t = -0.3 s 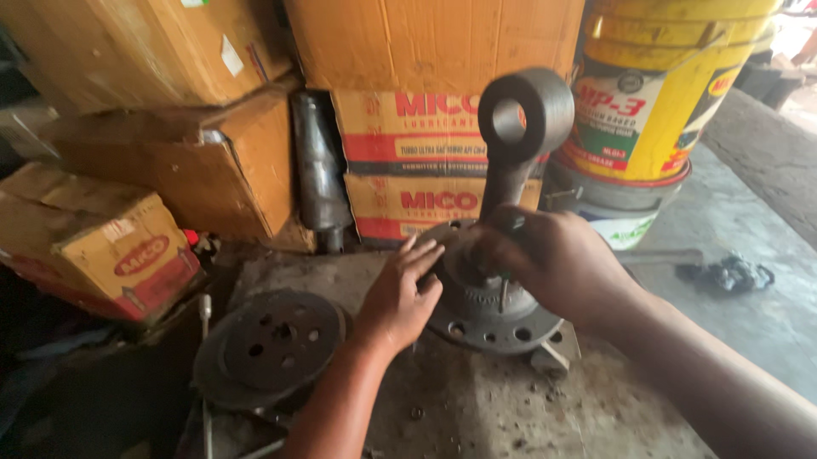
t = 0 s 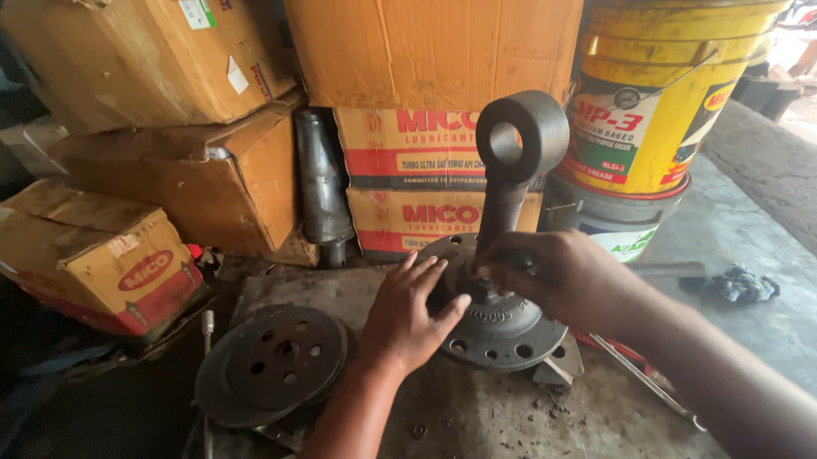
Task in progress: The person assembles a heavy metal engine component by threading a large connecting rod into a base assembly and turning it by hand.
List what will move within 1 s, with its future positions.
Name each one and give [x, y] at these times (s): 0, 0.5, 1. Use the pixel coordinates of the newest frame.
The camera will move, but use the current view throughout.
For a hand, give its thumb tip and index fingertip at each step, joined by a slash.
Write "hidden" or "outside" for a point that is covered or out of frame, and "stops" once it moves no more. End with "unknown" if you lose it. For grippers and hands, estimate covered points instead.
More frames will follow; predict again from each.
small dark-handled screwdriver: [513, 270] [545, 273] hidden
left hand: [465, 300]/[439, 261] [486, 319]/[447, 261] [478, 300]/[451, 260]
right hand: [491, 275]/[486, 259] [503, 281]/[491, 272] [498, 330]/[498, 313]

